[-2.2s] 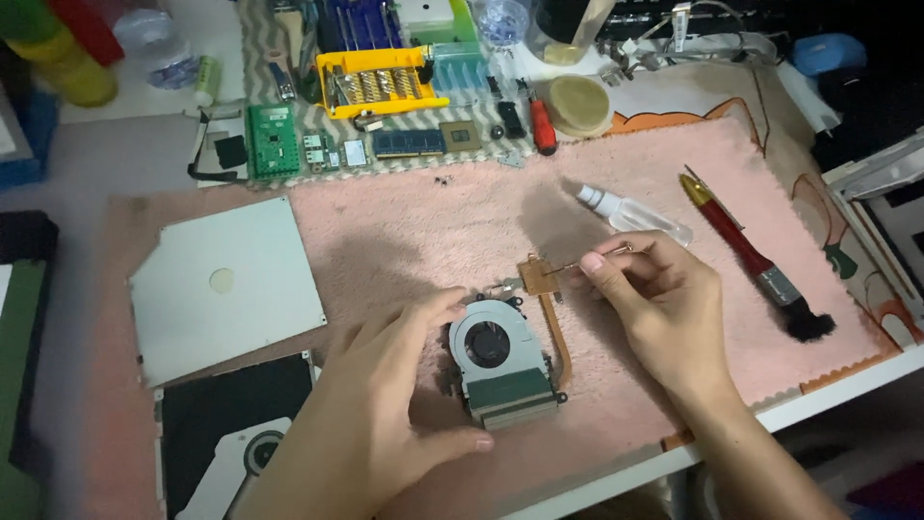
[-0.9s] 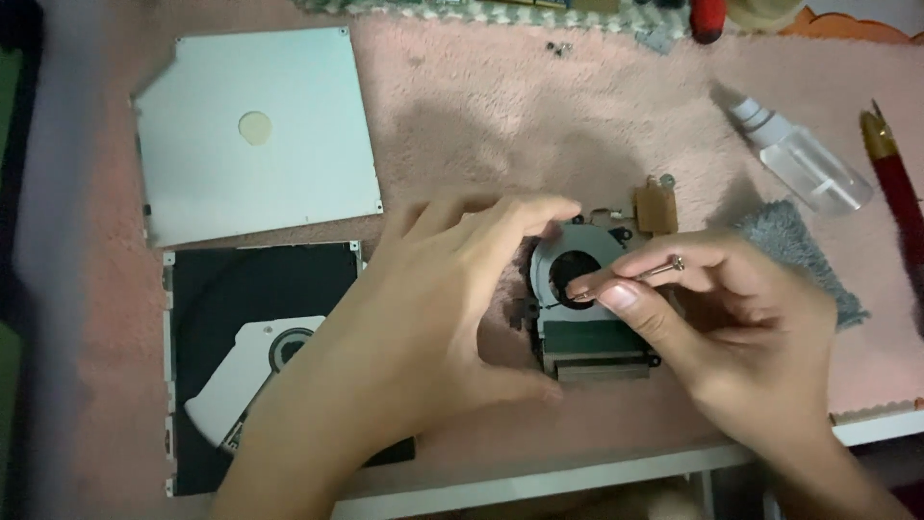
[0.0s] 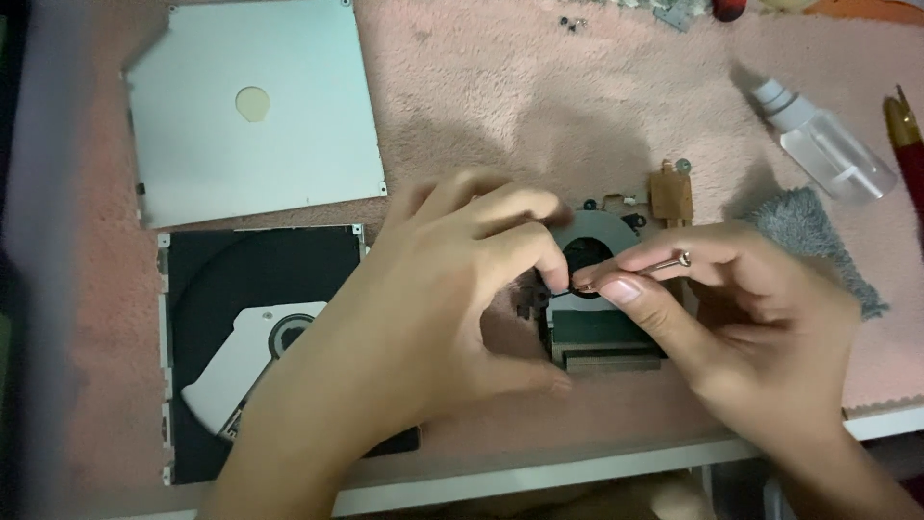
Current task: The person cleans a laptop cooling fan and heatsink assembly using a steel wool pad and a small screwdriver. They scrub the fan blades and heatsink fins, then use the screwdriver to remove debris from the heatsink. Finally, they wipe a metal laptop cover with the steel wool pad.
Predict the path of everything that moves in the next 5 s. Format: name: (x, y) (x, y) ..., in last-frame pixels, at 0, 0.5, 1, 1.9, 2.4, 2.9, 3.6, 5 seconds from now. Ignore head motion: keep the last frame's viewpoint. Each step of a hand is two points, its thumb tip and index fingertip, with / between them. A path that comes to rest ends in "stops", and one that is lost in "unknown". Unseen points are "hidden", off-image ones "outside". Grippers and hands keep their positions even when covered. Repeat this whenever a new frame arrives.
laptop cooling fan with copper heatsink: (599, 289) (600, 288) (598, 289) (590, 298) (587, 305) (582, 299) (582, 298) (593, 293)
small metal screwdriver: (627, 274) (625, 277) (602, 286) hidden hidden hidden hidden hidden
left hand: (564, 396)/(546, 305) (569, 401)/(544, 310) (573, 395)/(540, 298) (558, 381)/(558, 246) (543, 381)/(585, 151) (534, 371)/(583, 157) (550, 381)/(577, 152) (557, 388)/(583, 154)
right hand: (604, 286)/(623, 265) (598, 294)/(621, 264) (579, 290)/(589, 276) (542, 291)/(661, 270) (705, 278)/(638, 283) (615, 257)/(620, 304) (557, 264)/(666, 278) (544, 312)/(639, 272)

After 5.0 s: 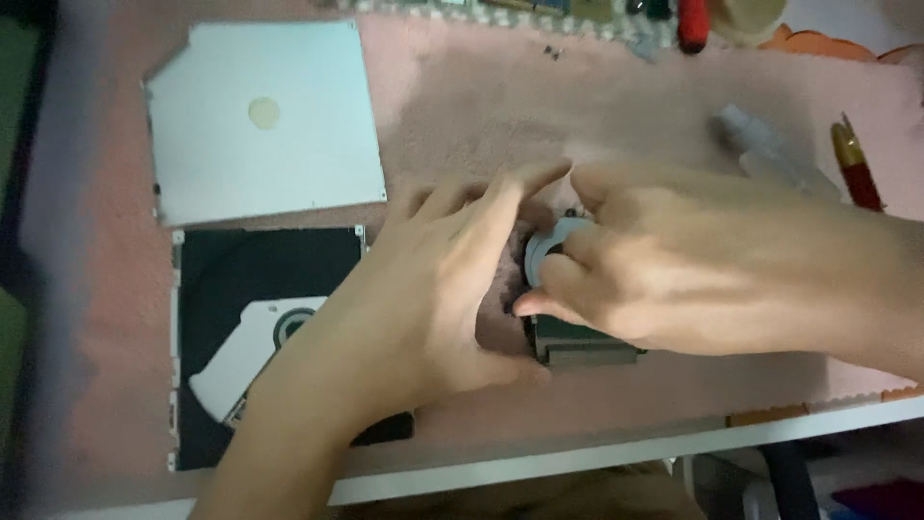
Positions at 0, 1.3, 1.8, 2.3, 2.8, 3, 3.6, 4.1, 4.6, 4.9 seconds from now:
laptop cooling fan with copper heatsink: (575, 289) (572, 293) (602, 302) (631, 316) (641, 350) (610, 302) (478, 81) (501, 117) (365, 54) (333, 75)
small metal screwdriver: hidden (847, 171) (867, 262) (825, 278) (827, 281) stops
silver metal drive cover: (266, 121) (266, 121) (266, 121) (266, 121) (266, 121) (266, 121) (269, 123) (248, 119) outside outside
left hand: (542, 375)/(565, 166) (607, 380)/(590, 183) (664, 387)/(665, 214) (674, 415)/(706, 230) (743, 502)/(773, 277) (632, 498)/(665, 145) (150, 156)/(151, 172) (75, 144)/(82, 94) outside outside
right hand: (531, 308)/(615, 273) (871, 201)/(860, 170) (899, 270)/(899, 255) (894, 282)/(892, 276) (819, 274)/(778, 247) (781, 217)/(751, 235) (588, 156)/(564, 112) (644, 162)/(618, 140) (482, 133)/(449, 61) (501, 163)/(456, 134)

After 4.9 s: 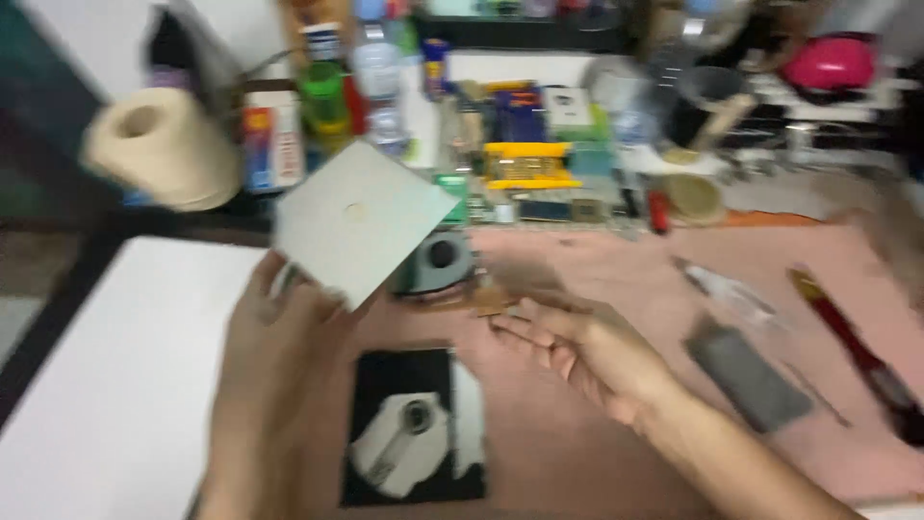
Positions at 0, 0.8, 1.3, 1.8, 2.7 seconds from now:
silver metal drive cover: (360, 220) (616, 367) (608, 363) (602, 362) (596, 366)
red and gold handled brush: (858, 355) (892, 345) (868, 297) (613, 266) (587, 301)
left hand: (338, 301)/(318, 234) (601, 406)/(561, 301) (566, 440)/(563, 300) (556, 427)/(546, 304) (547, 424)/(525, 297)
right hand: (527, 308)/(503, 294) (858, 368)/(870, 336) (781, 312)/(758, 329) (578, 283)/(610, 324) (555, 325)/(575, 357)

